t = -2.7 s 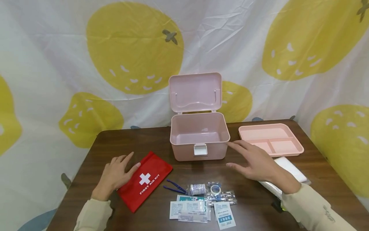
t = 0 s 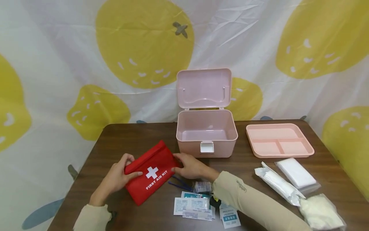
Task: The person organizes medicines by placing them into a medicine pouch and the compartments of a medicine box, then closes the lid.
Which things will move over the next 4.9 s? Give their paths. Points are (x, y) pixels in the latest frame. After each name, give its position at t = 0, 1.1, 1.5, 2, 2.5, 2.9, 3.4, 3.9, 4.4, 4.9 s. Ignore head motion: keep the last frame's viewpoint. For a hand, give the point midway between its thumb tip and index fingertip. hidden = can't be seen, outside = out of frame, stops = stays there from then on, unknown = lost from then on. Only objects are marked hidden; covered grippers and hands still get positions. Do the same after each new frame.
red first aid pouch: (152, 173) (157, 173) (158, 174) (161, 176) (162, 176) (162, 177) (162, 176) (161, 173) (162, 169) (163, 167)
left hand: (143, 165) (153, 167) (154, 166) (158, 173) (160, 177) (159, 176) (158, 177) (156, 172) (157, 169) (159, 166)
right hand: (175, 160) (170, 166) (170, 170) (174, 176) (175, 178) (180, 184) (178, 182) (188, 167) (200, 174) (202, 182)

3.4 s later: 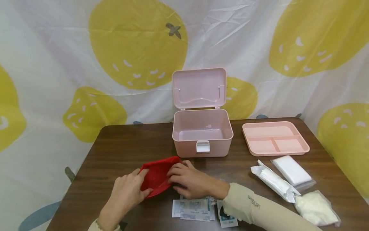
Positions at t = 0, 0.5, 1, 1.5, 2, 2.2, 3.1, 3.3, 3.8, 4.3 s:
red first aid pouch: (159, 176) (157, 173) (158, 170) (159, 168) (159, 168) (159, 168) (154, 172) stops
small wrapped bandage roll: (199, 186) (199, 186) (199, 186) (198, 185) (192, 177) (187, 174) (161, 164) (160, 164) (158, 166) (157, 167)
left hand: (155, 177) (153, 173) (154, 169) stops
right hand: (174, 182) (184, 167) (196, 174) (198, 181) (194, 173) (190, 171) (165, 162) (164, 162) (161, 164) (161, 164)

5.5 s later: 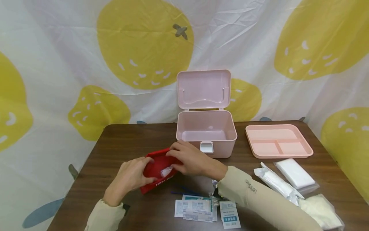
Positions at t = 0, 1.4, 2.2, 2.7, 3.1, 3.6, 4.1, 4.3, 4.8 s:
blue plastic tweezers: (186, 191) (186, 191) (183, 188) (183, 189) (185, 184) (185, 178) (183, 173) (181, 171) (174, 164)
right hand: (172, 160) (188, 185) (188, 187) (188, 185) (190, 181) (188, 174) (188, 170) (186, 168) (180, 162)

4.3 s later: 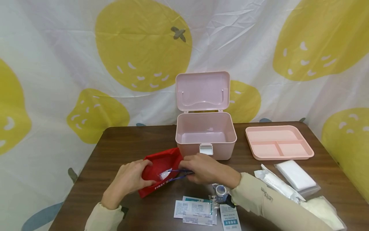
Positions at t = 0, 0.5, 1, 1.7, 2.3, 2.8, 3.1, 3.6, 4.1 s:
blue plastic tweezers: (180, 174) (173, 167) (166, 166) (158, 171) (155, 173) (160, 173) (163, 171) stops
right hand: (186, 171) (180, 164) (173, 161) (167, 166) (164, 169) (167, 164) (175, 161) (183, 167) (193, 177)

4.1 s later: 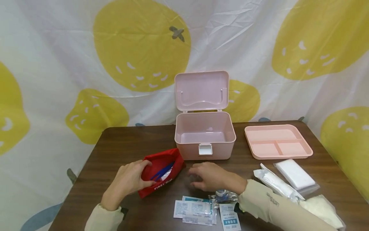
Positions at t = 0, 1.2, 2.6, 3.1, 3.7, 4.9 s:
teal and white packet: (198, 200) (196, 201) (195, 192) (195, 182) (188, 169) (159, 162)
right hand: (192, 177) (197, 202) (195, 181) (196, 171) (192, 159) (165, 153)

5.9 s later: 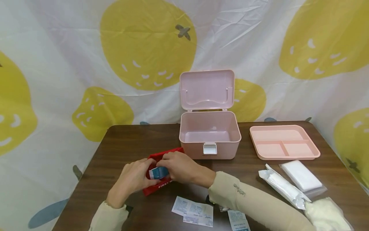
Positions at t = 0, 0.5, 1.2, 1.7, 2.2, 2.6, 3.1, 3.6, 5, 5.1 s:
white twin wipe sachets: (192, 209) (192, 209) (192, 209) (192, 209) (192, 209) (192, 209) (192, 209) (191, 210) (196, 181) (195, 179)
right hand: (164, 168) (166, 171) (170, 164) (184, 162) (189, 171) (191, 182) (191, 200) (192, 206) (198, 178) (198, 177)

